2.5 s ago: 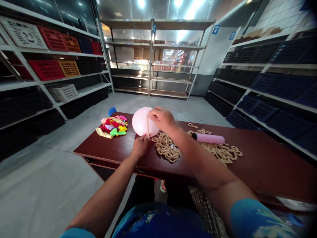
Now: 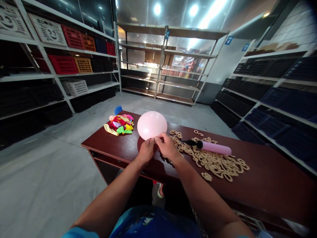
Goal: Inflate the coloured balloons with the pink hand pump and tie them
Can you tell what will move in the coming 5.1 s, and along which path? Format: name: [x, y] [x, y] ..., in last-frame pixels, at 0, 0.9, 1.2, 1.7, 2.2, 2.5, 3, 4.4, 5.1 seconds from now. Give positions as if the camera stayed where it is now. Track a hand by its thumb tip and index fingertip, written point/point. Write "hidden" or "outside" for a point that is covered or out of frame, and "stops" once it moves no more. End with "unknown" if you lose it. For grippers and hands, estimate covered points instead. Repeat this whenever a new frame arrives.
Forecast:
pink balloon: [152, 125] [154, 123] [149, 127] [151, 117] [162, 109] [161, 105] [161, 105] hidden hidden
green balloon: [122, 130] [122, 130] [122, 130] [122, 130] [122, 130] [122, 130] [128, 132] [154, 142] [147, 141]
pink hand pump: [211, 147] [211, 147] [211, 147] [211, 147] [211, 147] [211, 147] [211, 147] [211, 147] [204, 146]
tan rubber band: [154, 139] [154, 142] [160, 139] [162, 135] [166, 124] [162, 119] [162, 119] hidden hidden
right hand: [157, 139]/[157, 140] [155, 142]/[154, 142] [163, 136]/[162, 137] [168, 128]/[168, 129] [173, 118]/[176, 118] [164, 127]/[164, 124] [154, 141]/[152, 142] [155, 150]/[151, 147] [205, 153]/[206, 144]

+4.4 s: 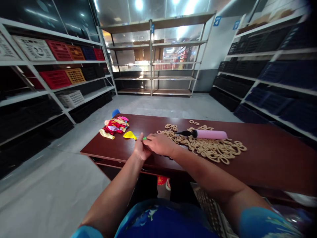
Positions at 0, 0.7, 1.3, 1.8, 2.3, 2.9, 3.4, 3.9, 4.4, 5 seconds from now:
green balloon: [144, 139] [137, 140] [125, 137] [125, 142] [113, 117] [115, 110] [118, 105] [120, 95] [132, 104] [126, 105]
pink hand pump: [206, 134] [197, 135] [168, 147] [161, 147] [164, 140] [159, 125] [169, 124] [171, 123] [168, 125] [167, 126]
left hand: [145, 134]/[150, 136] [140, 130]/[140, 128] [135, 130]/[134, 128] [137, 129]/[137, 131] [130, 117]/[131, 117] [135, 109]/[137, 109] [134, 105]/[135, 105] [134, 102]/[135, 102] [147, 109]/[148, 110] [143, 110]/[144, 111]
right hand: [148, 146]/[144, 144] [198, 141]/[199, 132] [173, 154]/[173, 143] [164, 154]/[167, 144] [171, 147]/[173, 141] [163, 131]/[166, 125] [174, 130]/[175, 125] [175, 128]/[177, 124] [173, 130]/[174, 126] [171, 132]/[173, 127]

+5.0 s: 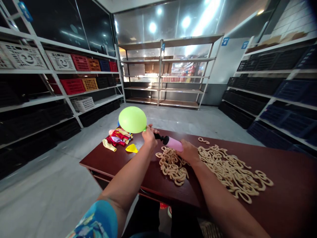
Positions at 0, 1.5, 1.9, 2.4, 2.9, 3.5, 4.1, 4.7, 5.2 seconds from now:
green balloon: [132, 120] [133, 118] [117, 112] [132, 118] [130, 121] [122, 122] [116, 111] [118, 114] [128, 124]
pink hand pump: [173, 143] [175, 143] [180, 141] [177, 143] [176, 144] [177, 144] [181, 142] [180, 142] [176, 145]
left hand: [149, 124]/[150, 125] [152, 125]/[152, 126] [140, 118]/[141, 119] [152, 124]/[152, 126] [151, 125]/[152, 127] [144, 125]/[145, 127] [141, 120]/[140, 120] [143, 121]/[143, 122] [152, 130]/[152, 132]
right hand: [177, 149]/[181, 144] [178, 150]/[182, 145] [185, 147]/[186, 142] [181, 149]/[184, 144] [179, 150]/[182, 145] [182, 150]/[184, 144] [187, 148]/[188, 143] [187, 149]/[187, 143] [178, 150]/[180, 142]

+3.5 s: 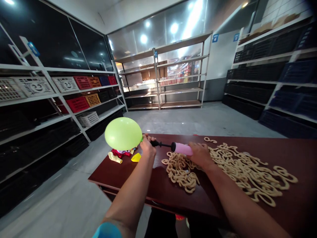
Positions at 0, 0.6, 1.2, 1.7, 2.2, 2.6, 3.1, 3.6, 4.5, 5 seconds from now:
green balloon: [123, 134] [117, 124] [119, 126] [130, 134] [128, 138] [159, 133] [174, 131] [145, 132] [147, 133] [154, 138]
pink hand pump: [181, 149] [184, 146] [184, 146] [179, 150] [227, 163] stops
left hand: [146, 134]/[147, 135] [142, 129]/[141, 129] [144, 129]/[144, 131] [154, 138]/[155, 139] [153, 143]/[154, 144] [174, 156]/[172, 158] [165, 156]/[168, 161] [150, 151]/[151, 153] [155, 151]/[159, 151] [159, 152]/[161, 158]
right hand: [188, 154]/[189, 148] [193, 151]/[193, 145] [193, 152]/[192, 146] [184, 155]/[185, 146] [194, 155]/[194, 151] [166, 161]/[164, 155] [165, 152]/[163, 155] [169, 153]/[173, 152] [160, 143]/[162, 144] [167, 142]/[171, 141]

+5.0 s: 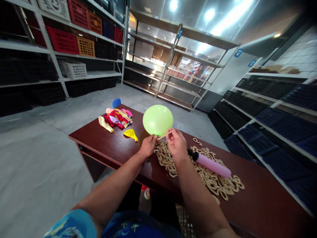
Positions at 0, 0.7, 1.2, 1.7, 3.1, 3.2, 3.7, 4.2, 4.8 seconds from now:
green balloon: [158, 120] [158, 119] [180, 120] [187, 119] [161, 123] stops
tan rubber band: [164, 136] [154, 132] [163, 139] [172, 141] [164, 141] [164, 141] [162, 141] [164, 143] [171, 141]
left hand: [158, 136]/[158, 141] [153, 135]/[151, 138] [161, 137]/[158, 138] [164, 136]/[162, 139] [159, 140]/[159, 145] [160, 139]/[160, 144] [157, 138]/[155, 144] [161, 139]/[159, 145] [163, 141]/[162, 146]
right hand: [172, 129]/[174, 129] [161, 126]/[158, 128] [158, 140]/[154, 137] unknown

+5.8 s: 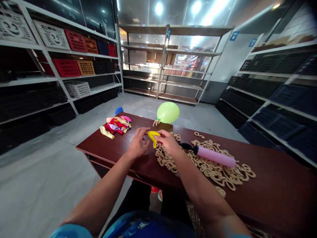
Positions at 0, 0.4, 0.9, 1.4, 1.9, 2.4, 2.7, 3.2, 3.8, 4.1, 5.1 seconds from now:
yellow balloon: [153, 136] [154, 136] [148, 132] [141, 129] [137, 129] [136, 131] [135, 133] [130, 106] [138, 116] [123, 96] [113, 104]
pink hand pump: [211, 155] [211, 155] [206, 153] [172, 143] [170, 142] [163, 140] [162, 139] [176, 136] [172, 138] [175, 135] [172, 135]
left hand: [150, 140]/[150, 130] [162, 143]/[161, 145] [148, 126]/[149, 124] [144, 125]/[144, 124] [146, 125]/[145, 124] [144, 125]/[144, 126] [140, 123]/[143, 130] [141, 103]/[144, 108] [149, 114]/[153, 120] [140, 101]/[141, 104] [134, 106]/[134, 111]
right hand: [155, 136]/[155, 134] [160, 140]/[158, 134] [212, 159]/[212, 150] [177, 151]/[179, 142] [174, 149]/[176, 140] [167, 147]/[170, 138] [166, 147]/[168, 136] [177, 141]/[182, 136] [171, 143]/[177, 136] [173, 141]/[179, 134] [174, 142]/[178, 136]

